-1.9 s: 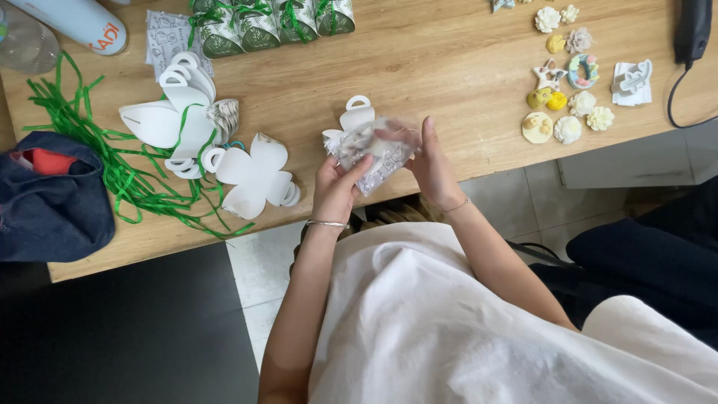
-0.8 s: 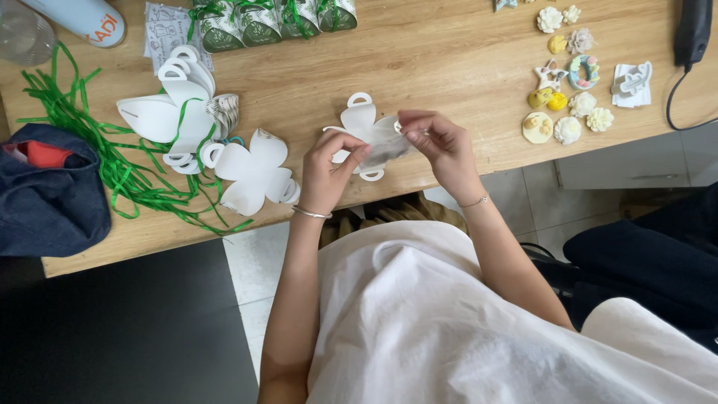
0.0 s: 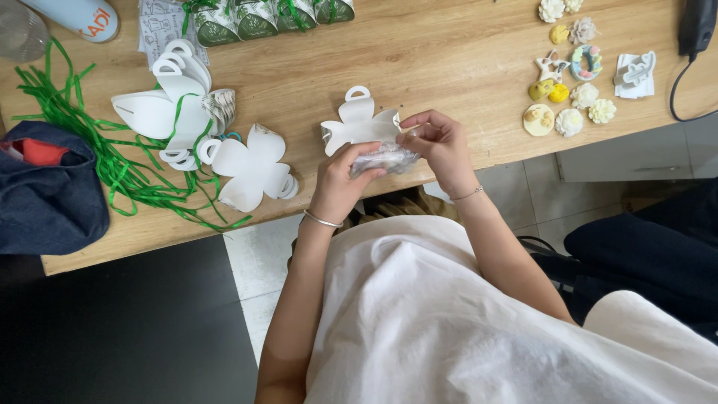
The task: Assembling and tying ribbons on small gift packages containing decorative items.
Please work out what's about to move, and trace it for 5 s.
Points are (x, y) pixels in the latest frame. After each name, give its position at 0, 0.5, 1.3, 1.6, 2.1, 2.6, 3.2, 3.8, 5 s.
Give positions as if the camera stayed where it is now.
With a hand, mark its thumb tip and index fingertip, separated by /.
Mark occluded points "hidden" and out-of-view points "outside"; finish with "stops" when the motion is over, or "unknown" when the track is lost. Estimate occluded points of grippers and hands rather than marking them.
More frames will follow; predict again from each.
clear printed packet with ornament: (383, 160) (380, 171) (364, 133) (363, 127) (365, 143) (370, 137) hidden hidden hidden
left hand: (385, 171)/(378, 145) (372, 172)/(361, 166) (337, 118)/(299, 91) (358, 135)/(337, 84) (361, 136)/(350, 117) (363, 134)/(352, 116) (353, 139)/(340, 114) (361, 150)/(349, 122) (367, 143)/(360, 124)
right hand: (403, 139)/(404, 126) (398, 158)/(397, 145) (370, 140)/(378, 129) (368, 140)/(376, 129) (366, 143)/(376, 125) (385, 153)/(384, 150) (371, 128)/(369, 120) (367, 132)/(362, 128) (384, 122)/(379, 111)

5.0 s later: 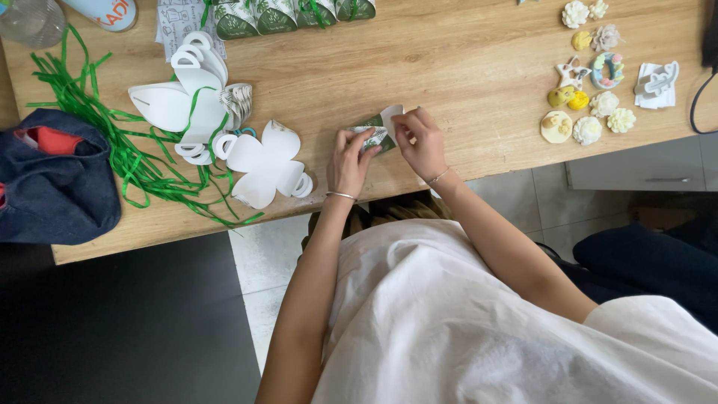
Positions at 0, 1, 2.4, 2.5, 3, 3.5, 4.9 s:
green and white petal gift box: (376, 136) (369, 138) (356, 148) (356, 147) (356, 146) (356, 151) (377, 146)
green ribbon: (194, 101) (194, 101) (194, 101) (194, 101) (188, 100) (384, 152) (396, 185)
left hand: (379, 148)/(373, 129) (367, 147)/(362, 134) (320, 145)/(317, 146) (253, 122)/(247, 119) (198, 100)/(201, 118) (381, 200)/(374, 209) (378, 144)/(374, 132)
right hand: (398, 128)/(394, 117) (373, 146)/(374, 136) (363, 150)/(359, 144) (363, 150)/(359, 144) (358, 150)/(360, 133) (389, 118)/(379, 111) (383, 139)/(382, 138)

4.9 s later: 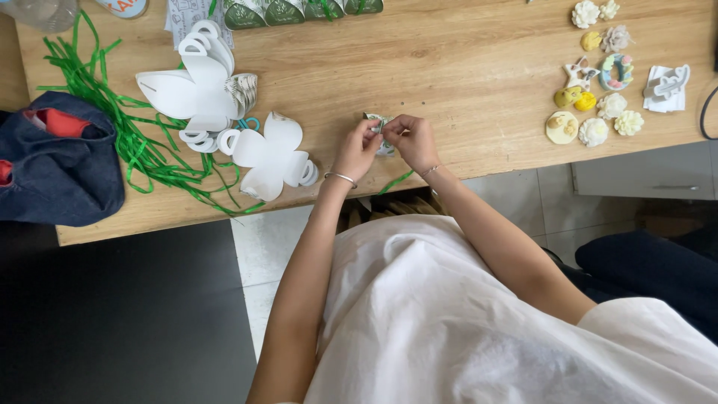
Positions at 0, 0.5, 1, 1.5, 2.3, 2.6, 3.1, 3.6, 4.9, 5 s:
green and white petal gift box: (380, 135) (381, 134) (367, 140) stops
green ribbon: (398, 177) (400, 173) (393, 135) (372, 127) (379, 114) (380, 93) (382, 97) (382, 113) (379, 138) (380, 139)
left hand: (381, 136)/(378, 125) (375, 133)/(376, 128) (327, 118)/(332, 119) (342, 96)/(340, 77) (362, 90)/(362, 85) (388, 91)/(384, 88) (381, 108)/(375, 95) (375, 110)/(368, 111) (303, 168)/(299, 164) (296, 171)/(293, 167)
right hand: (387, 132)/(386, 131) (388, 137)/(382, 132) (411, 136)/(407, 129) (418, 122)/(398, 121) (400, 85)/(388, 87) (380, 106)/(377, 110) (389, 99)/(384, 107) (378, 122)/(370, 104) (460, 94)/(458, 104) (465, 98)/(463, 108)

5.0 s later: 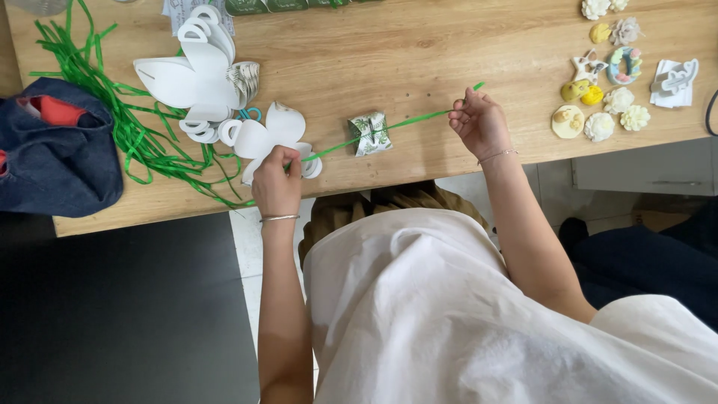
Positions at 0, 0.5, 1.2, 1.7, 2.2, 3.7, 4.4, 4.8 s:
green and white petal gift box: (370, 132) (370, 132) (382, 122) (392, 118) stops
green ribbon: (384, 128) (379, 127) (376, 115) (373, 122) (380, 104) (384, 108) stops
left hand: (297, 160)/(294, 156) (285, 157)/(284, 157) (373, 132)/(360, 109) (351, 130)/(342, 133) (370, 109)/(372, 101) (381, 112)/(374, 109) (378, 112)/(378, 106) (381, 116)/(381, 112)
right hand: (471, 87)/(468, 96) (477, 82)/(474, 90) (390, 126)/(388, 106) (401, 115)/(409, 122) (396, 100)/(389, 98) (386, 98)/(388, 100) stops

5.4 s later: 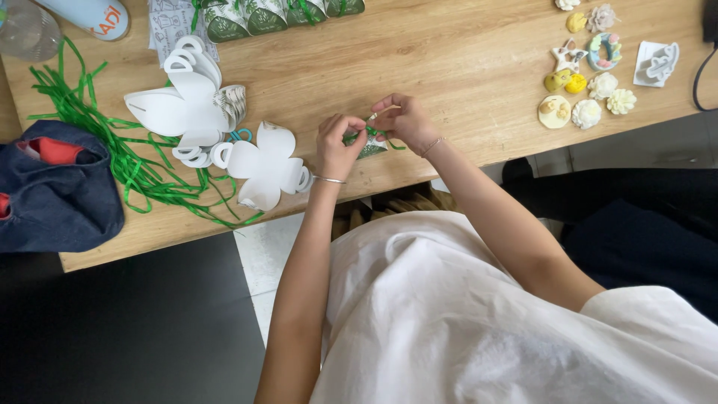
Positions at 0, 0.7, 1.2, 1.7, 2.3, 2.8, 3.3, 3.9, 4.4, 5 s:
green and white petal gift box: (370, 141) (370, 141) (370, 141) (370, 141) (370, 141) (370, 141) (371, 104) outside outside outside
green ribbon: (371, 131) (371, 136) (369, 124) (368, 123) (367, 126) (367, 127) (364, 123) outside outside outside
green and white petal gift box: (265, 165) (265, 165) (265, 165) (265, 165) (265, 165) (265, 165) (265, 165) (265, 165) (286, 157) (279, 137)
left hand: (364, 130)/(361, 125) (367, 137)/(359, 144) (379, 139)/(359, 124) (368, 134)/(354, 122) (348, 131)/(341, 122) (341, 130)/(333, 125) (334, 140)/(327, 132) (335, 166)/(313, 144) (323, 158)/(317, 148) (286, 151)/(277, 158)
right hand: (375, 120)/(375, 109) (379, 129)/(374, 108) (376, 123)/(378, 104) (378, 123)/(381, 105) (394, 120)/(395, 114) (400, 127)/(405, 124) (374, 133)/(370, 105) outside outside (382, 125)/(379, 117)

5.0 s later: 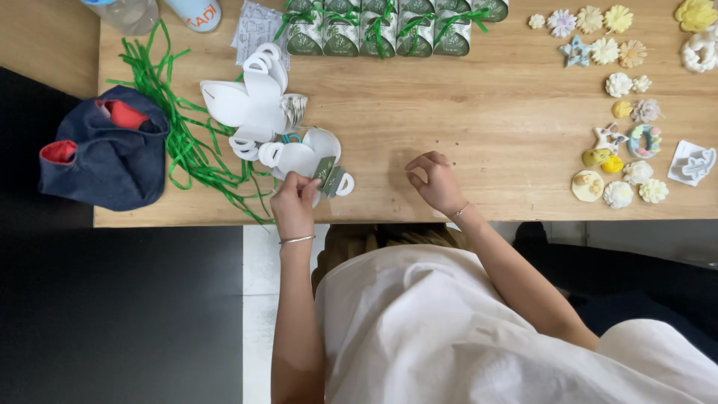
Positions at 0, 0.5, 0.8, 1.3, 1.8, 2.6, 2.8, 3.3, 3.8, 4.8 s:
green and white petal gift box: (312, 164) (357, 149) (403, 157) (414, 181) (413, 177) (407, 165) (410, 165) (389, 151) (422, 178) (422, 178)
flat printed plastic bag: (259, 28) (259, 28) (259, 28) (259, 28) (259, 28) (259, 28) (252, 32) (244, 4) (361, 137) (401, 193)
left hand: (318, 182)/(309, 187) (363, 195)/(368, 189) (398, 210)/(399, 202) (412, 228)/(410, 192) (313, 165)/(311, 158) (256, 51)/(208, 35) (251, 59)/(219, 43) (231, 28)/(230, 24) (377, 129)/(397, 139) (399, 178)/(373, 133)
right hand: (411, 175)/(410, 167) (390, 189)/(379, 174) (421, 195)/(419, 194) (430, 227)/(427, 202) (448, 204)/(432, 193) (409, 198)/(401, 193) (412, 200)/(404, 195) (403, 164)/(393, 157) (381, 139)/(392, 111) (428, 163)/(423, 158)

